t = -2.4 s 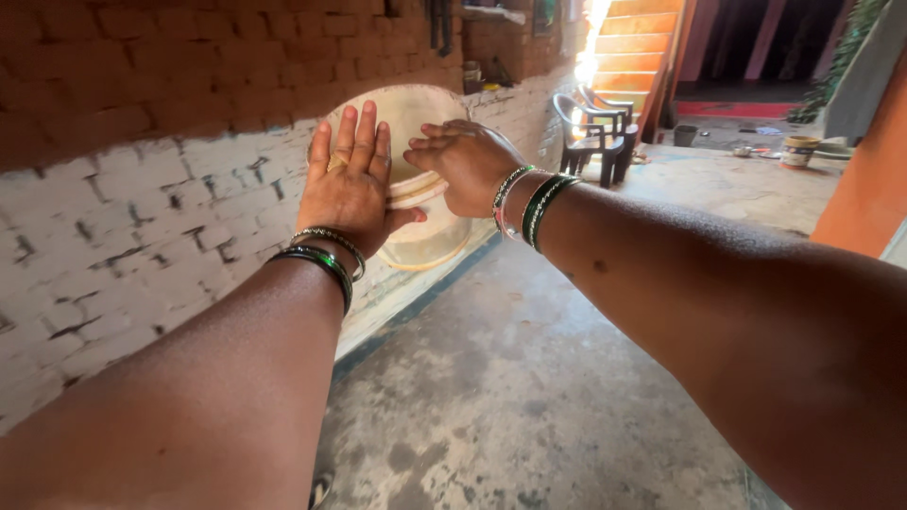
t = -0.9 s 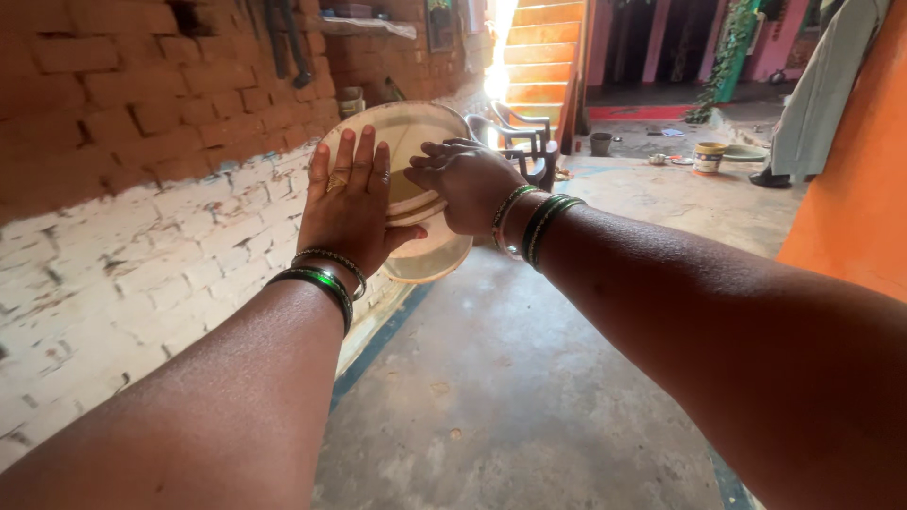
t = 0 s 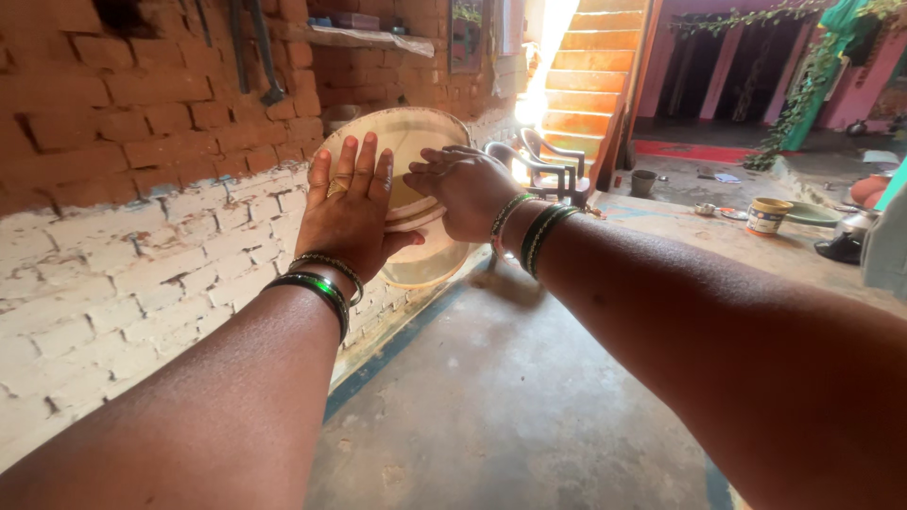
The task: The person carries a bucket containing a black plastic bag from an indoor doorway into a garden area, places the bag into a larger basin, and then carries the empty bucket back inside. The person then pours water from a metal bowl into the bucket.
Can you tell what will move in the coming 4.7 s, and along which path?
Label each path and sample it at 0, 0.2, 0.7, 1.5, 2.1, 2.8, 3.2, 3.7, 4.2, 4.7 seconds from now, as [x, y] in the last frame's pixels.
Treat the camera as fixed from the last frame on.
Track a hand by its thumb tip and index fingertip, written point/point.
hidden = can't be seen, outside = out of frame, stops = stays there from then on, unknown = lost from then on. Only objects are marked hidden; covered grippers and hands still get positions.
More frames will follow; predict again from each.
cream plastic bucket: [407, 194] [429, 190] [470, 147] [535, 115] [569, 115] [610, 103] [612, 92] [610, 91] [613, 85] [627, 82]
left hand: [422, 240]/[384, 151] [443, 230]/[412, 151] [478, 180]/[457, 112] [542, 142]/[526, 86] [574, 137]/[564, 89] [614, 124]/[609, 79] [620, 111]/[612, 69] [620, 108]/[608, 70] [621, 102]/[611, 66] [636, 97]/[624, 64]
right hand: [454, 205]/[410, 177] [469, 200]/[431, 175] [501, 160]/[471, 134] [560, 124]/[535, 105] [592, 124]/[571, 106] [629, 108]/[615, 95] [634, 97]/[618, 83] [629, 96]/[611, 83] [631, 90]/[615, 78] [642, 87]/[627, 76]

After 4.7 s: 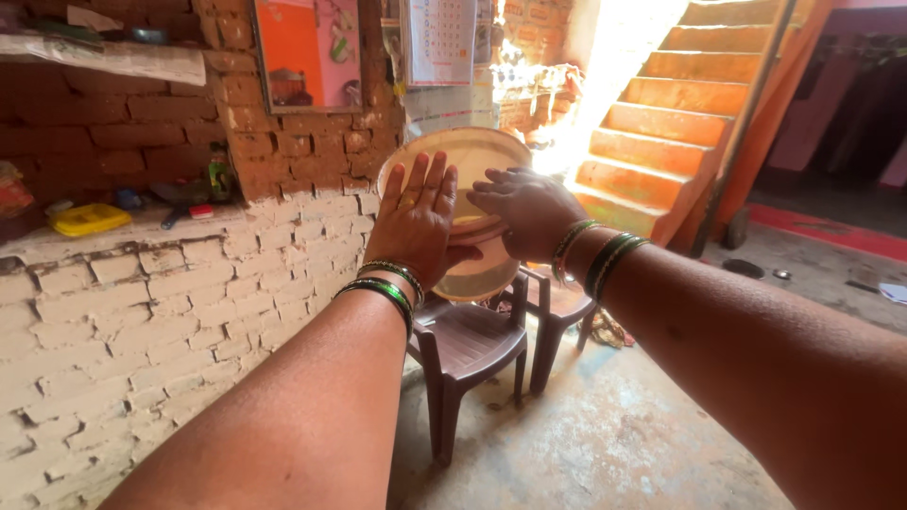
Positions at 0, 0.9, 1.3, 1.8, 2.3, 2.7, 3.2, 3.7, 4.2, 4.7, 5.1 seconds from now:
cream plastic bucket: [461, 213] [535, 192] [589, 184] [652, 175] [646, 171] [661, 191] [708, 188] [787, 215] [857, 233] [906, 236] outside
left hand: [480, 259]/[449, 165] [545, 225]/[527, 152] [604, 213]/[580, 149] [663, 206]/[642, 146] [659, 198]/[637, 143] [680, 214]/[657, 164] [727, 214]/[711, 160] [806, 243]/[790, 184] [875, 265]/[863, 201] outside outside
right hand: [514, 229]/[474, 194] [569, 203]/[541, 177] [620, 196]/[589, 173] [682, 184]/[652, 165] [674, 179]/[647, 160] [679, 199]/[654, 181] [716, 198]/[698, 179] [796, 222]/[778, 202] [862, 238]/[846, 220] outside/[898, 226] outside

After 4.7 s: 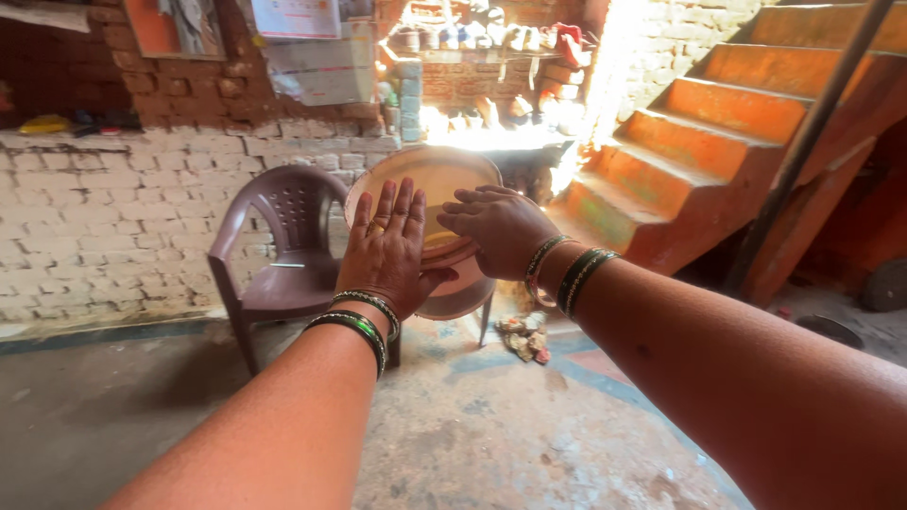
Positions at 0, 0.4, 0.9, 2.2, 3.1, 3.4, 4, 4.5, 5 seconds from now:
cream plastic bucket: [434, 229] [517, 246] [577, 274] outside outside outside outside [874, 193] [865, 194]
left hand: [455, 276]/[418, 187] [535, 290]/[505, 199] [599, 333]/[566, 225] outside outside outside outside [878, 221]/[880, 169] [865, 222]/[865, 175]
right hand: [478, 241]/[442, 217] [565, 258]/[527, 229] [632, 294]/[588, 262] outside outside outside outside [902, 217]/[885, 197] [889, 214]/[877, 197]

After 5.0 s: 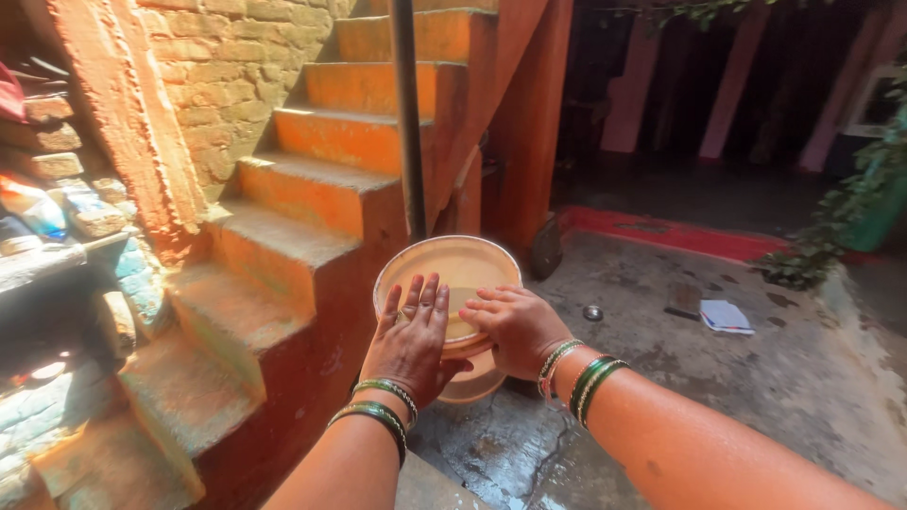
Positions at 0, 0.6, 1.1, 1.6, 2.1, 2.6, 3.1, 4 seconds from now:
cream plastic bucket: [451, 315] [405, 326] [361, 370] [390, 470] outside outside outside outside
left hand: [468, 366]/[438, 285] [429, 368]/[391, 301] [380, 412]/[352, 352] [406, 502]/[384, 454] outside outside outside outside
right hand: [492, 337]/[467, 313] [441, 341]/[418, 323] [397, 390]/[378, 371] [418, 480]/[401, 467] outside outside outside outside

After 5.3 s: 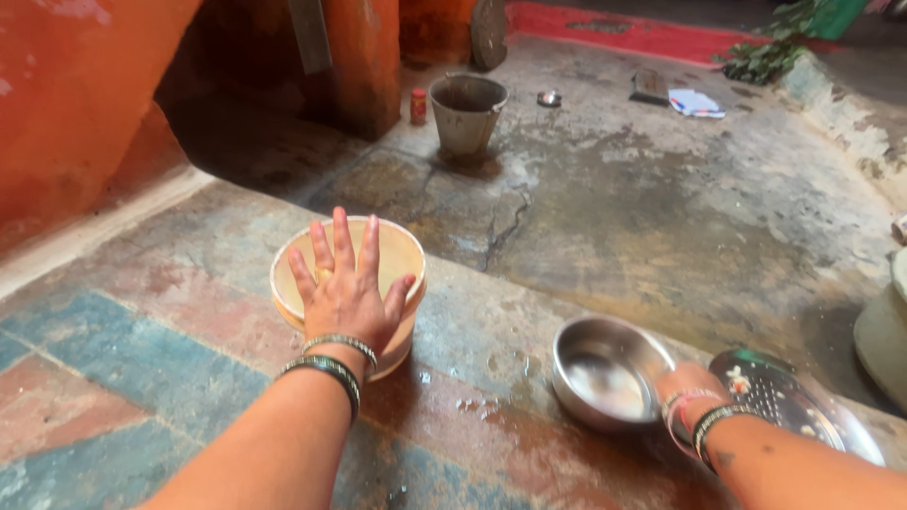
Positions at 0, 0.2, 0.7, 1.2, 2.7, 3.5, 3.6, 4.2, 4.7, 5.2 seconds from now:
cream plastic bucket: [354, 295] [354, 295] [354, 295] [354, 295] [354, 295] [352, 297] [351, 297] [353, 300] [354, 302] [331, 312]
steel saucepan with orange handle: [612, 373] [596, 354] [557, 226] [452, 169] [305, 131] [386, 148] [423, 156] [516, 297] [524, 308] [511, 302]
left hand: [411, 279]/[370, 217] [405, 280]/[361, 220] [339, 272]/[293, 224] [305, 297]/[262, 250] [339, 258]/[350, 263] [325, 298]/[270, 254] [320, 301]/[254, 264] [309, 305]/[296, 324] [300, 311]/[295, 321] [280, 282]/[259, 287]
right hand: [667, 379]/[674, 389] [650, 363]/[655, 370] [608, 238]/[612, 244] [505, 187]/[510, 195] [393, 181]/[397, 134] [444, 200]/[462, 164] [464, 210]/[486, 185] [546, 324]/[546, 326] [548, 334]/[548, 335] [503, 257]/[515, 237]

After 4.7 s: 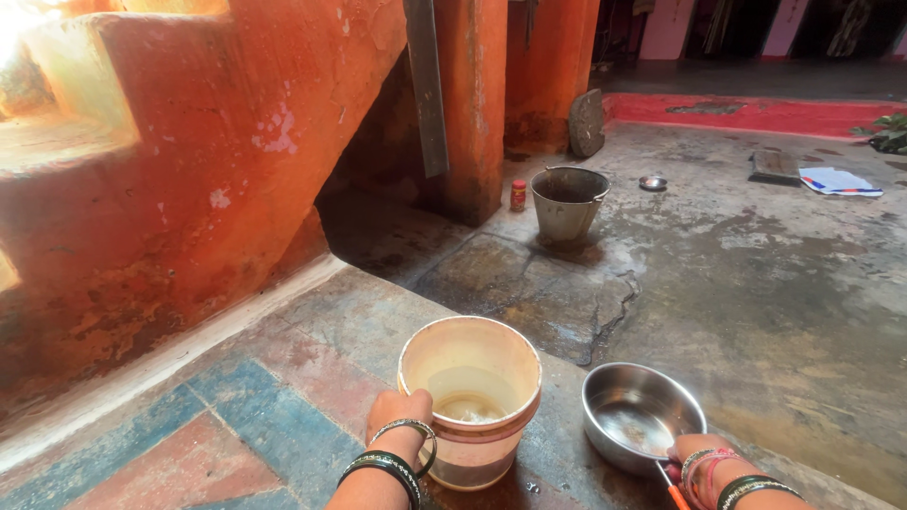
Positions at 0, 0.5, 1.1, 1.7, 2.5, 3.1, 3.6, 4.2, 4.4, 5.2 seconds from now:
cream plastic bucket: [469, 398] [453, 410] [404, 441] [420, 443] [426, 442] [449, 430] [432, 426] [446, 439] [436, 443] [434, 442]
left hand: [417, 400]/[410, 408] [406, 373]/[386, 374] [353, 382]/[346, 380] [412, 365]/[400, 353] [409, 376]/[409, 359] [430, 383]/[436, 363] [411, 369]/[413, 353] [433, 372]/[436, 355] [423, 367]/[420, 350] [416, 376]/[421, 359]
right hand: [673, 451]/[672, 453] [619, 361]/[632, 340] outside/[405, 500] [341, 472]/[342, 455] outside/[340, 489] [432, 441]/[421, 416] [376, 480]/[367, 443] [404, 460]/[406, 424] [379, 478]/[380, 449] [356, 505]/[356, 482]

